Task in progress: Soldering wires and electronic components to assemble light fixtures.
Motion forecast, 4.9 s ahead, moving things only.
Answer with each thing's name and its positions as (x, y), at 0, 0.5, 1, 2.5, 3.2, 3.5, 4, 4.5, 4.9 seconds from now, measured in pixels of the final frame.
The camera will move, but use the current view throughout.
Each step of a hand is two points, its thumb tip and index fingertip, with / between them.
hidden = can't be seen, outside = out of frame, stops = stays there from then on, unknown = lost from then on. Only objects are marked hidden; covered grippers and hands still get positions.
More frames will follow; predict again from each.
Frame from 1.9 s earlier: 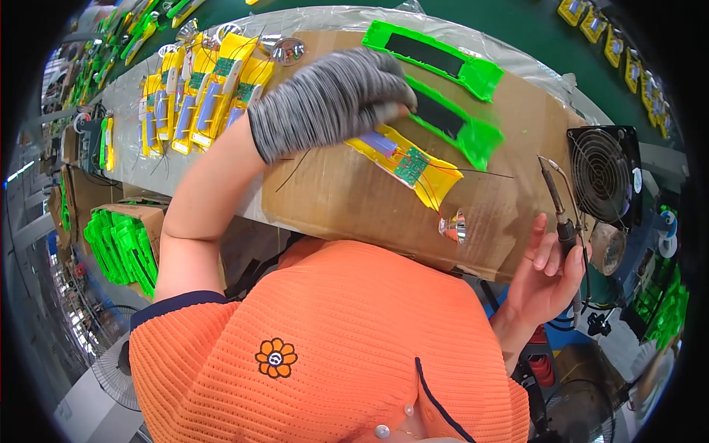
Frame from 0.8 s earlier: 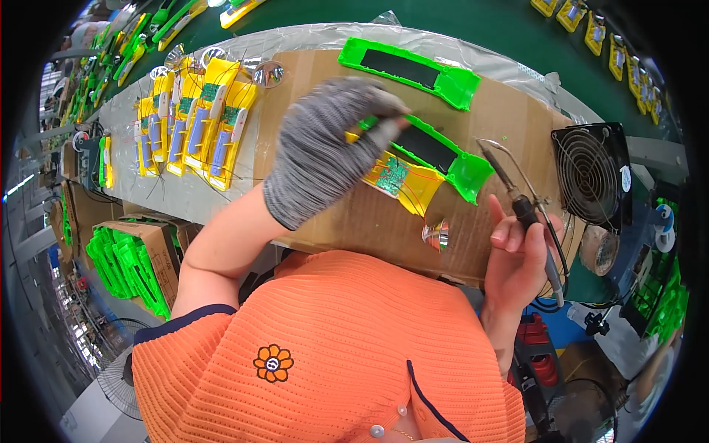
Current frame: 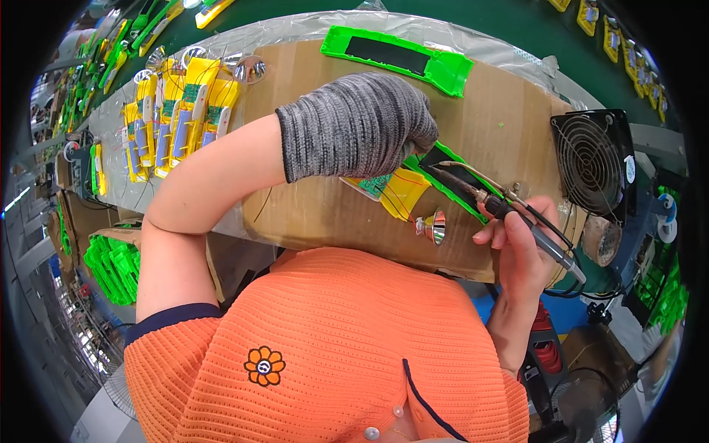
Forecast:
soldering iron: (498, 207) (488, 200) (493, 198) (531, 232) (508, 231) (522, 241) (528, 204) (532, 221) (511, 241)
green housing with black panel: (445, 172) (446, 170) (448, 171) (460, 175) (461, 183) (462, 184) (458, 160) (439, 139) (439, 139)
yellow housing with battery and circuit board: (379, 185) (379, 185) (379, 185) (379, 185) (379, 185) (379, 185) (379, 185) (379, 185) (397, 181)
left hand: (406, 144)/(416, 144) (404, 148)/(405, 145) (402, 151)/(402, 147) (442, 183)/(445, 176) (450, 182)/(441, 172) (446, 184)/(437, 173) (444, 168)/(436, 161) (412, 138)/(424, 133) (329, 171)/(347, 162)
right hand: (511, 213)/(517, 211) (502, 207)/(508, 205) (510, 202)/(513, 202) (544, 244)/(544, 239) (514, 243)/(526, 237) (528, 254)/(536, 246) (543, 221)/(541, 216) (545, 236)/(545, 229) (526, 256)/(528, 248)

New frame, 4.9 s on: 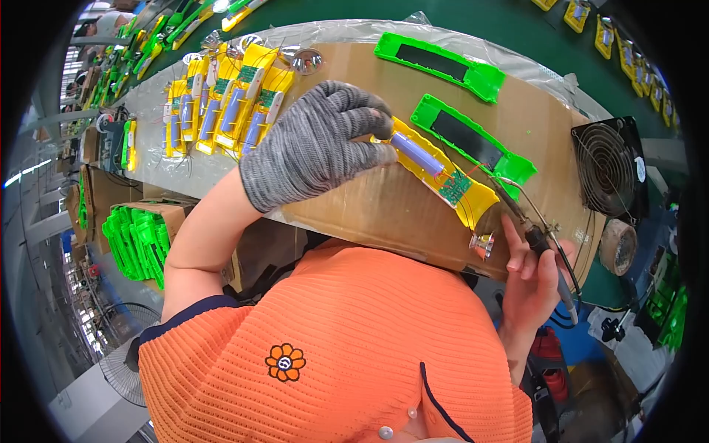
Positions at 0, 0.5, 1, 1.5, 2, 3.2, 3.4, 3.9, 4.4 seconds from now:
soldering iron: (536, 238) (515, 251) (500, 249) (498, 249) (562, 230) (560, 232) (561, 239) (569, 248) (518, 255)
green housing with black panel: (470, 142) (470, 142) (470, 142) (470, 142) (481, 148) outside outside outside hidden
yellow housing with battery and circuit board: (436, 172) (455, 187) (457, 187) (458, 187) (445, 179) outside outside outside hidden
yellow housing with battery and circuit board: hidden hidden hidden hidden hidden outside outside (424, 165) (436, 183)
left hand: (374, 158)/(393, 149) (428, 187)/(441, 181) (430, 186)/(438, 177) (431, 188)/(440, 177) (446, 141)/(459, 127) outside outside (387, 166)/(413, 122) (426, 176)/(449, 145)
right hand: (550, 252)/(552, 246) (527, 263)/(534, 258) (508, 260)/(520, 258) (507, 261)/(520, 261) (570, 245)/(569, 244) (572, 245)/(566, 250) (571, 251)/(566, 256) (579, 260)/(572, 262) (527, 270)/(538, 258)

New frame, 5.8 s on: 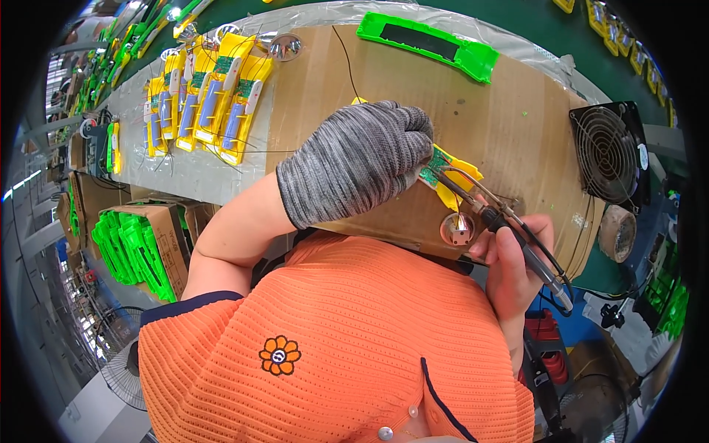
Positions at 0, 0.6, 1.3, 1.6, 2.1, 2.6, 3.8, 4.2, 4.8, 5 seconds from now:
soldering iron: (493, 219) (491, 219) (569, 234) (574, 236) (557, 188) (533, 193) (527, 183) (549, 205) stops
green housing with black panel: (425, 44) (425, 44) (443, 49) (491, 133) (465, 114) (479, 151) (474, 152) (481, 155) (490, 156) (490, 156)
left hand: (414, 164)/(421, 154) (414, 166)/(421, 154) (410, 81)/(429, 70) (455, 142)/(483, 136) (415, 105)/(425, 92) (441, 125)/(448, 120) (436, 125)/(437, 126) (439, 126)/(440, 127) (446, 129)/(452, 123) (446, 172)/(458, 164)
right hand: (502, 230)/(515, 225) (502, 230)/(514, 227) (580, 250)/(577, 245) (584, 250)/(581, 248) (569, 199)/(569, 192) (548, 201)/(554, 198) (538, 187)/(543, 189) (562, 216)/(564, 211) stops

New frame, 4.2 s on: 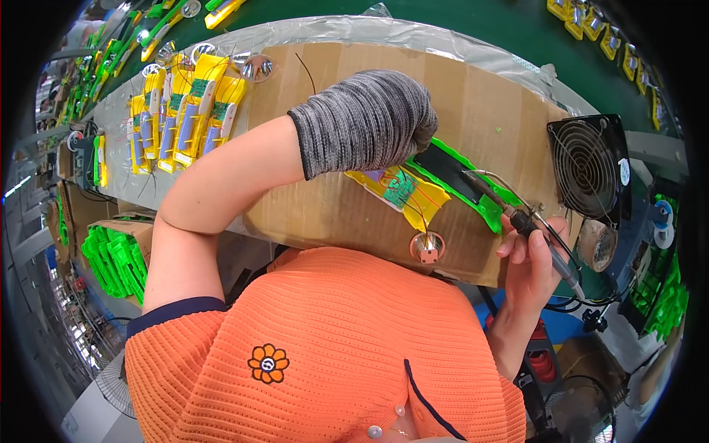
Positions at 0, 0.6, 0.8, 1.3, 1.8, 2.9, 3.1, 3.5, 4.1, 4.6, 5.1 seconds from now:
soldering iron: (522, 221) (523, 227) (522, 224) (537, 233) (520, 225) (527, 199) (531, 216) (516, 248) (481, 248) (472, 246) (483, 251)
green housing with black panel: (452, 174) (459, 178) (459, 178) (468, 185) (470, 184) (459, 163) (430, 150) stops
yellow housing with battery and circuit board: (393, 187) (393, 187) (393, 187) (393, 187) (393, 187) (393, 187) (393, 187) (393, 187) (417, 192) stops
left hand: (409, 146)/(411, 146) (415, 150)/(421, 144) (414, 194)/(425, 186) (441, 185)/(445, 179) (442, 182)/(440, 175) (440, 164)/(436, 155) (437, 168)/(419, 155) (372, 163)/(384, 147) (391, 199)/(399, 192) stops
right hand: (535, 232)/(538, 227) (536, 237)/(538, 230) (535, 236)/(534, 229) (550, 240)/(552, 237) (531, 233)/(541, 228) (544, 211)/(541, 208) (546, 229)/(543, 226) (530, 260)/(530, 255) (490, 258)/(501, 251) (482, 256)/(494, 251) (494, 260)/(504, 252)

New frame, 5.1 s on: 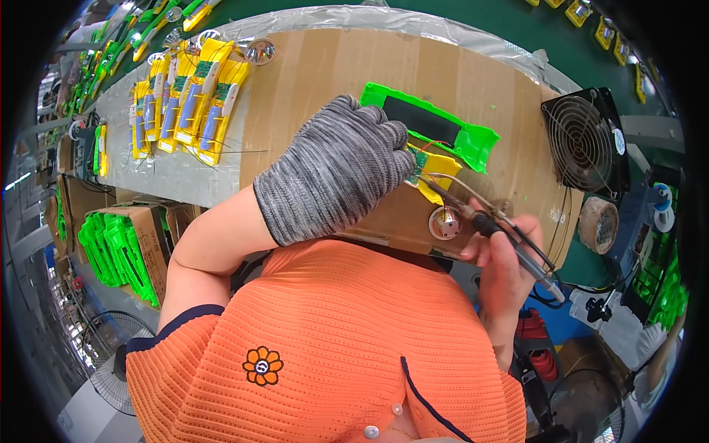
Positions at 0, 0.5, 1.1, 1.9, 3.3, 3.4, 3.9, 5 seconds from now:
soldering iron: (485, 225) (540, 204) (543, 206) (557, 181) (560, 185) (561, 187) (565, 212) (557, 213)
green housing with black panel: (427, 122) (432, 119) (390, 7) outside stops
yellow housing with battery and circuit board: (419, 165) (394, 152) (380, 24) outside stops
stack of green housings: hidden hidden hidden (125, 268) (106, 259) (89, 265) (433, 99) (372, 30)
left hand: (390, 171)/(395, 163) (388, 111)/(412, 88) (360, 31)/(367, 2) (82, 147)/(75, 124) (130, 258)/(97, 254) (112, 258)/(75, 253) (399, 135)/(443, 57) (435, 132)/(437, 114)
right hand: (497, 233)/(507, 225) (554, 218)/(552, 218) (555, 218)/(551, 213) (522, 166)/(505, 186) (566, 187)/(548, 200) (569, 198)/(557, 213) (571, 226)/(567, 232) (565, 230)/(560, 233)

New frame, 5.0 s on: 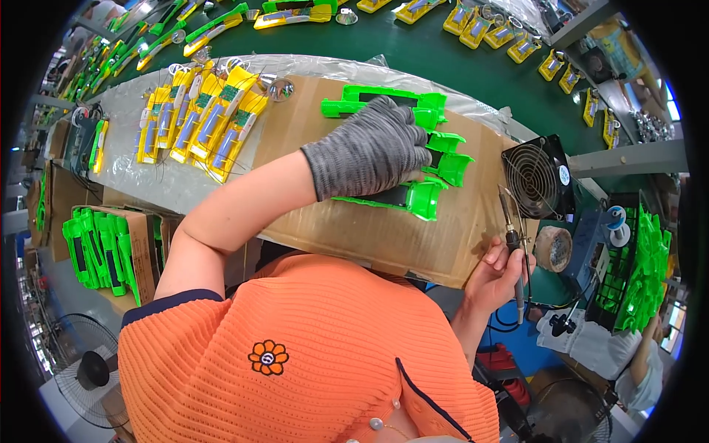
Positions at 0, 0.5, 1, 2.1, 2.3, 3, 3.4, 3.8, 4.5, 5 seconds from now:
soldering iron: (513, 240) (514, 239) (515, 244) (481, 227) (476, 220) (429, 236) (421, 234) (419, 234) (493, 247) (477, 235)
green housing with black panel: (388, 196) (394, 227) (380, 175) stops
green housing with black panel: (433, 162) (410, 134) stops
yellow housing with battery and circuit board: hidden hidden outside (358, 230) (357, 199) (363, 205) (365, 206) (363, 206) (372, 208) (357, 200)
left hand: (414, 176)/(417, 162) (368, 240)/(386, 233) outside (316, 229)/(341, 200) (324, 201)/(347, 177) (347, 205)/(351, 195) (345, 201)/(348, 191) (343, 205)/(351, 192) (358, 202)/(366, 192) (361, 160)/(370, 151)
right hand: (520, 253)/(516, 257) (520, 251)/(517, 254) (523, 257)/(518, 263) (491, 240)/(492, 234) (486, 235)/(489, 228) (443, 239)/(450, 234) (433, 237)/(442, 234) (429, 237)/(439, 235) (506, 255)/(503, 252) (489, 242)/(489, 236)

